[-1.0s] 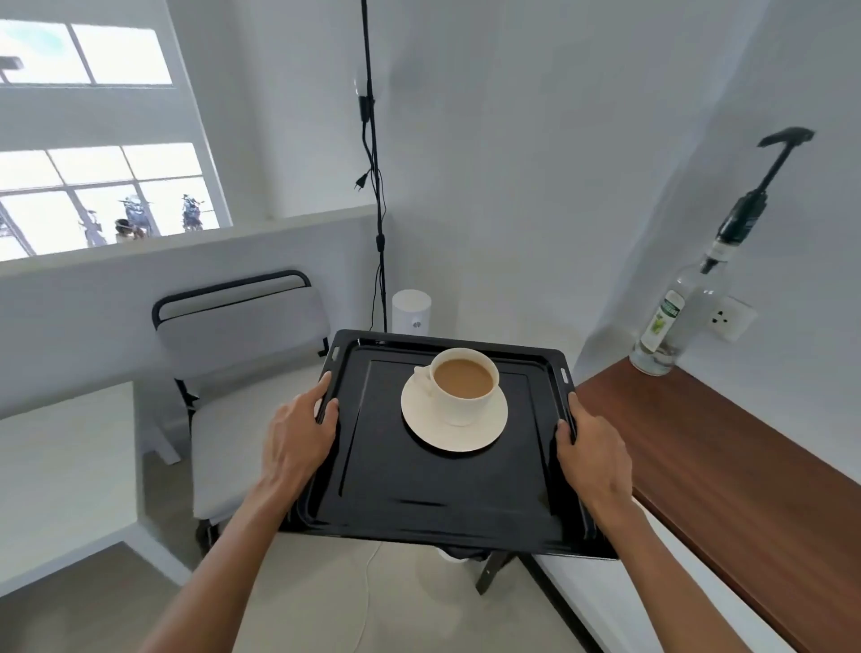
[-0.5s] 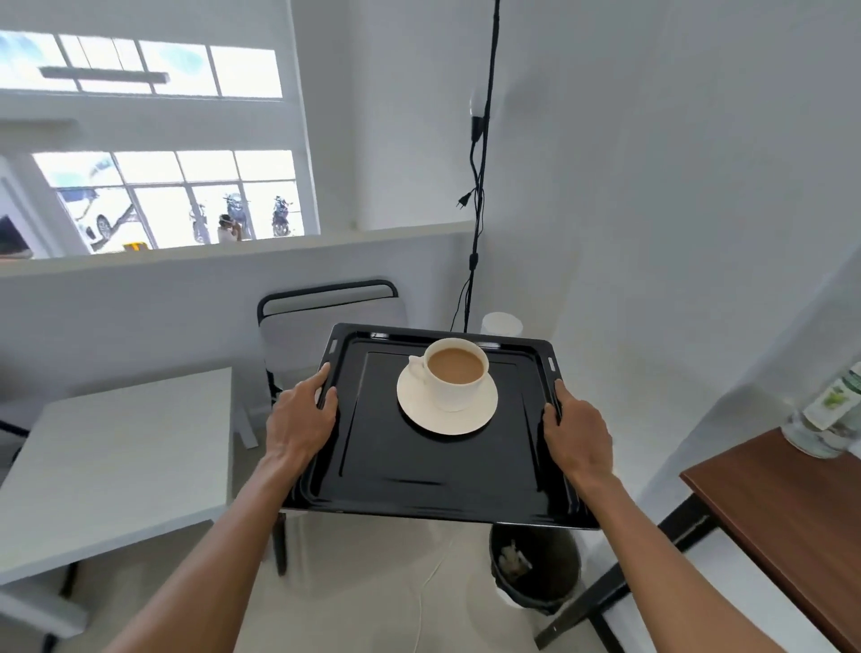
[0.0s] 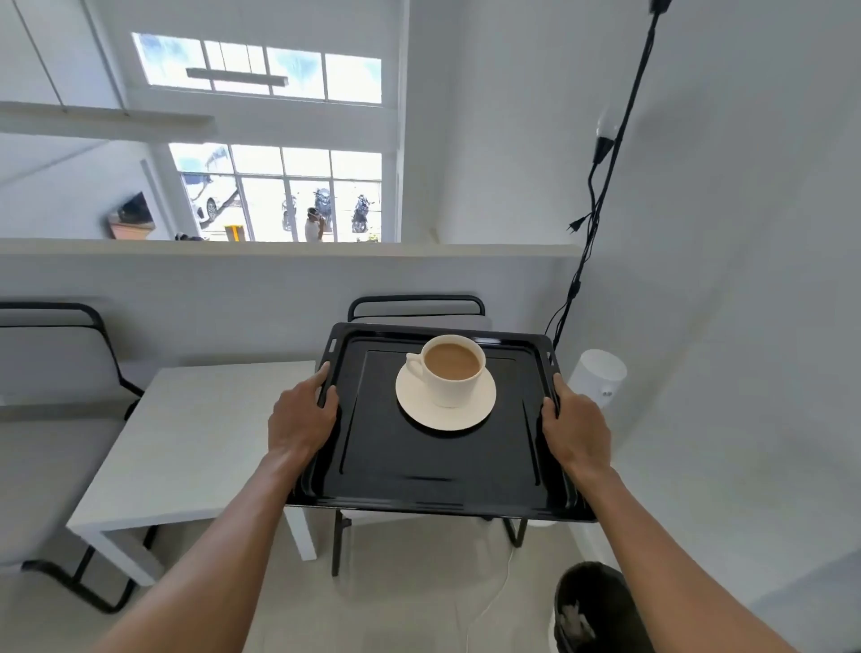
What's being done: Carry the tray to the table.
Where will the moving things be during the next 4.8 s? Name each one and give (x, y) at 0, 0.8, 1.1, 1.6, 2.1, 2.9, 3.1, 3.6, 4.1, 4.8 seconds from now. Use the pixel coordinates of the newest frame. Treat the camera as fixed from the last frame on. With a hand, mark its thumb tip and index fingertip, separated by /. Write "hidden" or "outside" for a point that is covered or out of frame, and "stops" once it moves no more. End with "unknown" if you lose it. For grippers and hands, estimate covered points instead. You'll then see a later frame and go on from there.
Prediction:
black rectangular tray: (440, 420) (291, 365) (250, 352) (202, 341) (181, 342) (207, 397) (214, 407) (222, 411) (223, 419) (226, 410)
white coffee cup: (451, 369) (294, 325) (255, 316) (211, 309) (192, 314) (217, 375) (222, 385) (230, 391) (231, 399) (234, 391)
white saucer: (445, 393) (293, 344) (253, 334) (207, 325) (187, 327) (213, 384) (219, 394) (226, 400) (227, 407) (230, 399)
left hand: (331, 385)/(326, 361) (179, 350)/(174, 334) (139, 337)/(134, 321) (99, 321)/(98, 307) (91, 321)/(90, 310) (141, 381)/(140, 369) (149, 391)/(150, 380) (161, 397)/(161, 386) (165, 405)/(164, 394) (170, 397)/(168, 387)
right hand: (552, 397)/(554, 380) (375, 327)/(382, 313) (334, 317)/(342, 305) (279, 311)/(290, 298) (250, 315)/(262, 303) (264, 375)/(274, 363) (269, 386)/(278, 375) (274, 392)/(281, 382) (274, 399)/(281, 390) (276, 391)/(283, 382)

